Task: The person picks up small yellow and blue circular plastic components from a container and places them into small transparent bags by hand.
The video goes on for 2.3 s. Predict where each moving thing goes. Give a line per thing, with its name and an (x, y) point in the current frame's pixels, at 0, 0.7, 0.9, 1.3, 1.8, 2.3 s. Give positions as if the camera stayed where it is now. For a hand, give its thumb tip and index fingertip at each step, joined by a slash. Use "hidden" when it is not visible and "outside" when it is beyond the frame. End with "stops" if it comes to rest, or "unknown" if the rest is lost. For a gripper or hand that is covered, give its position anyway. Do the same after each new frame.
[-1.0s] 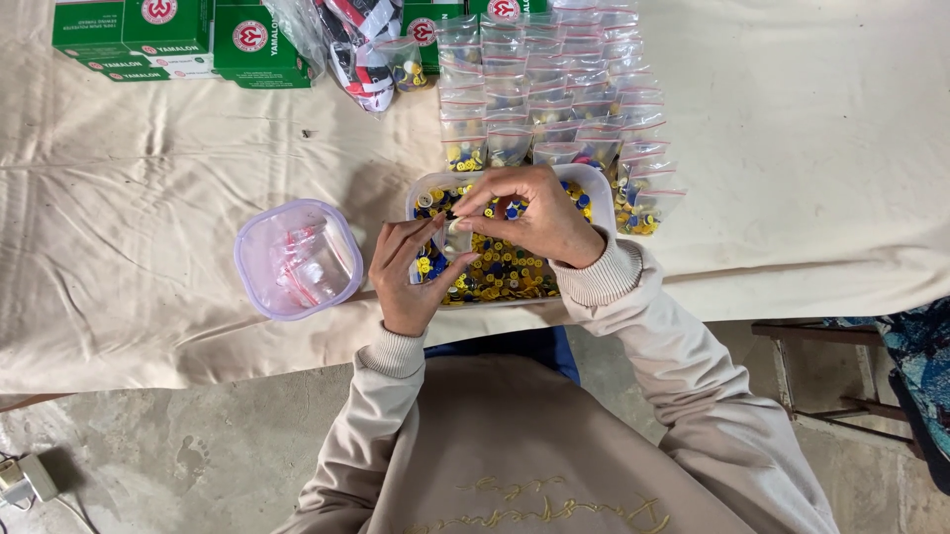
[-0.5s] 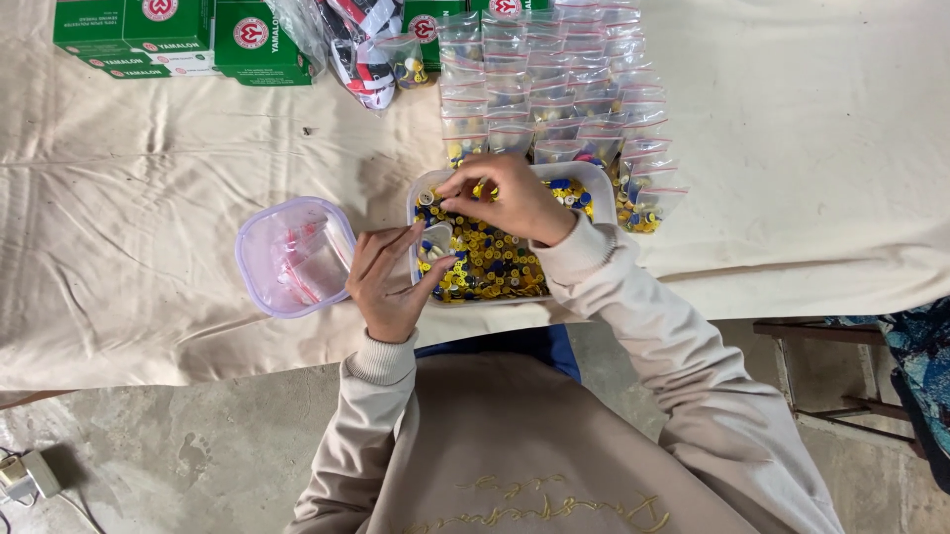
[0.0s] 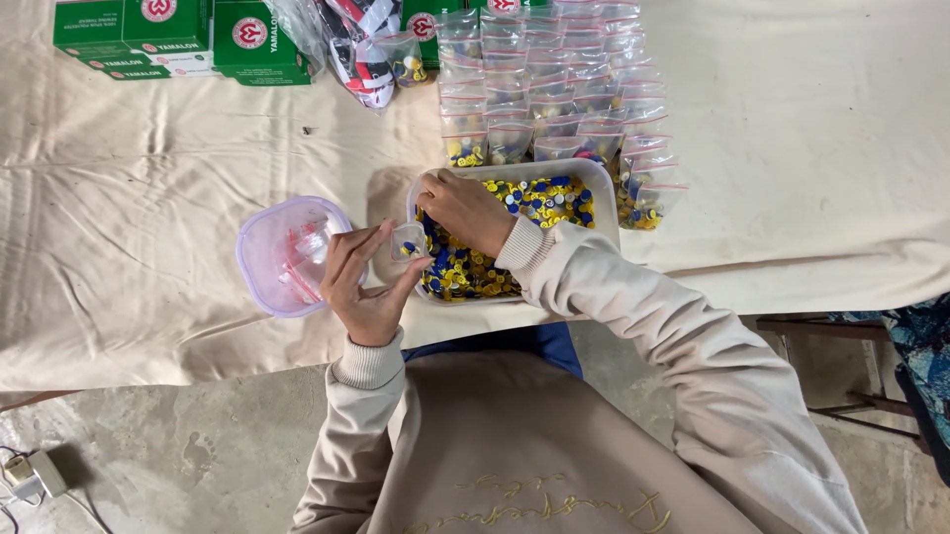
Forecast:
small transparent zip bag: (407, 245) (441, 240) (456, 234) (463, 234) (460, 235) (454, 234)
pinch of small round plastic components: hidden (474, 201) (478, 208) (466, 213) (463, 214) (454, 239)
left hand: (434, 253)/(388, 224) (458, 251)/(424, 218) (472, 246)/(438, 212) stops
right hand: (434, 201)/(431, 200) (471, 196)/(469, 185) (478, 207)/(476, 187) (467, 221)/(461, 203) (460, 223)/(454, 211) (457, 224)/(450, 201)

